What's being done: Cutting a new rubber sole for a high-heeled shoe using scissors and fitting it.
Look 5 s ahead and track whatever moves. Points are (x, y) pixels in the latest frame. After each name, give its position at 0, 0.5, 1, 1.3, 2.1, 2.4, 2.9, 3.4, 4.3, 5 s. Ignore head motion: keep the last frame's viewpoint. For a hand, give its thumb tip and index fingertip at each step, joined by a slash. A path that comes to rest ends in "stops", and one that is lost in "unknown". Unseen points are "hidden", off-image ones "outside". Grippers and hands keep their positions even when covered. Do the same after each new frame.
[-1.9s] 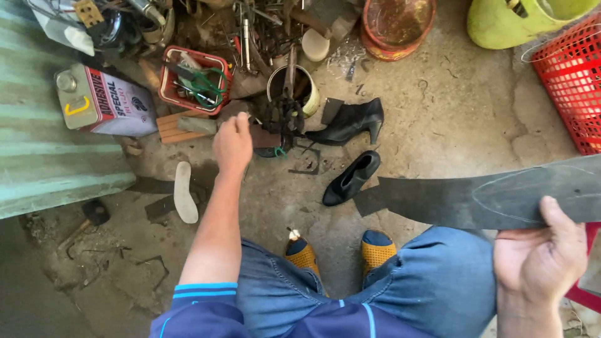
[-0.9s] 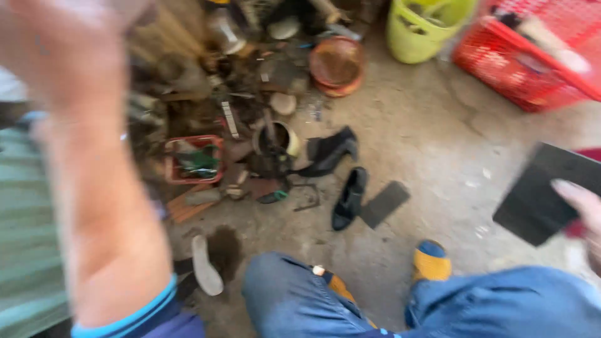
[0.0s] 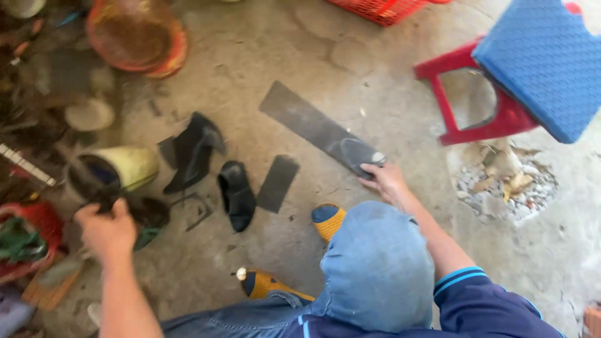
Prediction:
long dark rubber strip: (321, 130) (311, 134) (313, 140) (332, 85) (346, 117) (344, 124) (337, 123) (343, 126) (350, 140) (348, 150)
large scissors with black wrapped handles: (92, 183) (74, 203) (65, 239) (134, 248) (319, 201) (320, 193) (314, 187) stops
left hand: (118, 204)/(100, 210) (95, 218)/(95, 227) (123, 251)/(95, 238) (182, 269)/(141, 241) (342, 240)/(327, 213) (344, 232)/(323, 201) (329, 219)/(314, 195) (331, 215)/(319, 203) (333, 209)/(321, 202) (333, 207)/(333, 208)
right hand: (363, 164)/(366, 160) (330, 144)/(346, 131) (321, 149)/(334, 142) (332, 108)/(344, 107) (349, 142)/(333, 143) (346, 145)/(330, 143) (338, 144)/(332, 143) (338, 149)/(329, 145) (340, 163)/(333, 155) (330, 168)/(331, 169)

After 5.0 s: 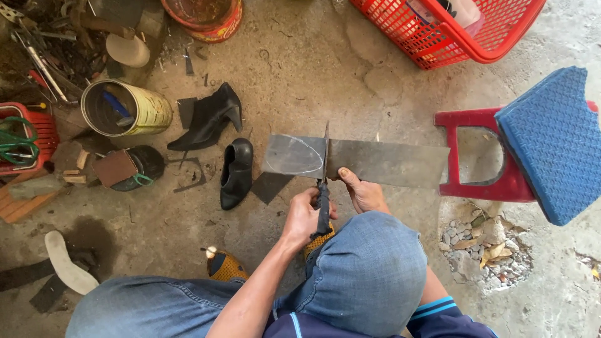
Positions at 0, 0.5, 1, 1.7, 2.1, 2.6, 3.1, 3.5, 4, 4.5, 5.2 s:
long dark rubber strip: (362, 161) (379, 166) (392, 125) stops
large scissors with black wrapped handles: (324, 182) (324, 183) (287, 200) (247, 198) (275, 185) (300, 219) (324, 213) (326, 211) (320, 207) (312, 215) (321, 204)
rubber piece with traced sole outline: hidden (302, 164) (302, 164) (318, 167) (418, 127) (417, 160) (415, 167) (426, 168) (416, 166) (416, 161) (403, 164)
left hand: (334, 204)/(334, 206) (334, 204)/(334, 208) (291, 215)/(283, 203) (261, 216)/(251, 215) (297, 200)/(293, 188) (308, 251)/(311, 227) (331, 253)/(319, 214) (332, 251)/(318, 204) (315, 245)/(307, 204) (321, 251)/(306, 234) (314, 243)/(304, 203)
right hand: (340, 171)/(340, 173) (340, 182)/(347, 196) (371, 153)/(383, 157) (319, 163)/(315, 156) (394, 157)/(407, 112) (379, 166)/(385, 148) (380, 175)/(377, 145) (384, 177)/(378, 143) (376, 177)/(374, 151) (378, 171)/(378, 149) (368, 177)/(371, 152)

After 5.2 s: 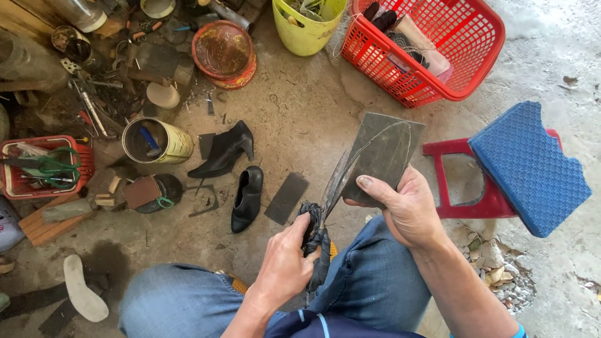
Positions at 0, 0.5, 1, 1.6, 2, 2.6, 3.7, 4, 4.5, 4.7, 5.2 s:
rubber piece with traced sole outline: (381, 160) (378, 163) (385, 160) (376, 159) (371, 158) (362, 163) (358, 167) (352, 174) (351, 177) (349, 186) (347, 187)
left hand: (318, 249)/(309, 214) (326, 248)/(316, 214) (334, 252)/(322, 224) (328, 249)/(320, 219) (323, 243)/(316, 218) (325, 239)/(317, 219) (331, 238)/(318, 229) (335, 237)/(320, 228) (328, 242)/(316, 233) (333, 242)/(317, 231) (325, 247)/(316, 226)
right hand: (360, 180)/(362, 163) (359, 183)/(354, 172) (365, 180)/(365, 165) (358, 180)/(357, 170) (357, 178)/(354, 166) (348, 184)/(344, 174) (349, 177)/(349, 169) (343, 182)/(340, 176) (344, 184)/(341, 175) (342, 190)/(338, 182) (339, 190)/(337, 185)

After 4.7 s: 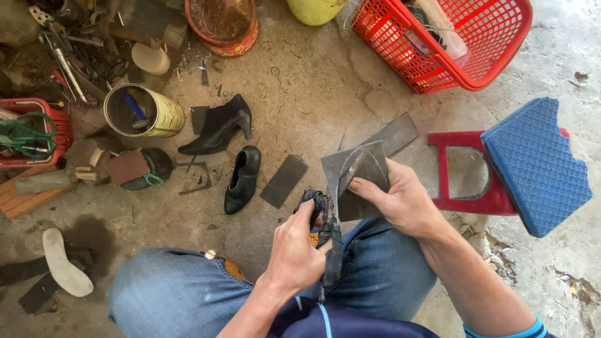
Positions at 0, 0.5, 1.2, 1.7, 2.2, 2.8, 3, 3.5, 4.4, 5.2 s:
large scissors with black wrapped handles: (333, 205) (333, 202) (332, 202) (328, 203) (325, 209) (323, 207) (321, 209) (311, 224) (319, 192) (330, 204)
rubber piece with traced sole outline: (360, 179) (358, 181) (355, 185) (356, 196) (356, 203) (354, 210) (354, 211) (350, 223) (381, 182) (395, 195)
left hand: (336, 236)/(320, 224) (326, 240)/(318, 217) (328, 236)/(316, 215) (333, 238)/(320, 214) (324, 248)/(312, 222) (318, 254)/(304, 211) (316, 254)/(304, 216) (300, 276)/(294, 241) (326, 243)/(318, 227) (322, 259)/(312, 225)
right hand: (352, 183)/(348, 175) (349, 184)/(346, 177) (346, 189)/(340, 181) (344, 189)/(337, 181) (341, 201)/(336, 195) (339, 206)/(330, 193) (338, 208)/(330, 201) (333, 224)/(327, 218) (387, 213)/(383, 185) (391, 212)/(379, 209)

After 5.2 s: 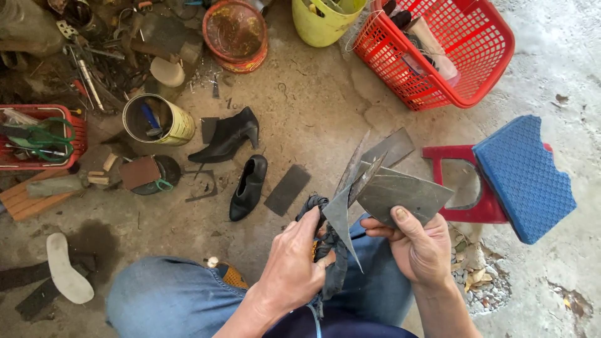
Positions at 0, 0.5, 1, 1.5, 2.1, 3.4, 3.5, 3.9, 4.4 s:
large scissors with black wrapped handles: (340, 204) (344, 209) (343, 209) (344, 213) (357, 216) (344, 218) (344, 218) (339, 222) (335, 222)
rubber piece with traced sole outline: (400, 195) (405, 198) (407, 200) (414, 193) (426, 194) (410, 188) (410, 188) (412, 187) (404, 193)
left hand: (333, 256)/(323, 223) (338, 266)/(326, 222) (330, 260)/(323, 221) (335, 260)/(331, 233) (354, 265)/(333, 211) (333, 273)/(323, 220) (329, 270)/(321, 220) (318, 266)/(319, 235) (324, 265)/(317, 225)
right hand: (397, 211)/(386, 209) (403, 212)/(391, 212) (404, 213)/(391, 207) (420, 211)/(424, 189) (390, 206)/(399, 186) (380, 207)/(389, 185) (379, 206)/(382, 191) (379, 206)/(375, 194) (369, 210)/(367, 204)

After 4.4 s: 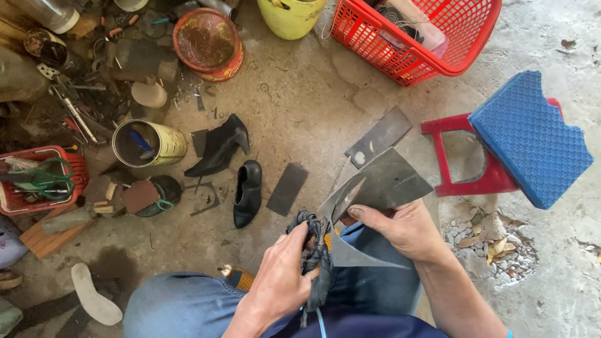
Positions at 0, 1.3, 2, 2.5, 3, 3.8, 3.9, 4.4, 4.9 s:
rubber piece with traced sole outline: (385, 186) (375, 188) (366, 190) (367, 192) (366, 197) (364, 204) (364, 204) (365, 209) (366, 212)
left hand: (322, 267)/(310, 227) (336, 262)/(319, 228) (330, 261)/(315, 238) (327, 260)/(318, 239) (331, 260)/(321, 241) (328, 258)/(320, 237) (326, 259)/(320, 234) (338, 262)/(325, 227) (327, 267)/(321, 237)
right hand: (351, 208)/(349, 202) (353, 199)/(350, 188) (355, 192)/(351, 186) (355, 196)/(351, 187) (351, 198)/(345, 194) (348, 206)/(341, 200) (349, 207)/(342, 201) (355, 202)/(351, 204) (354, 206)/(350, 210)

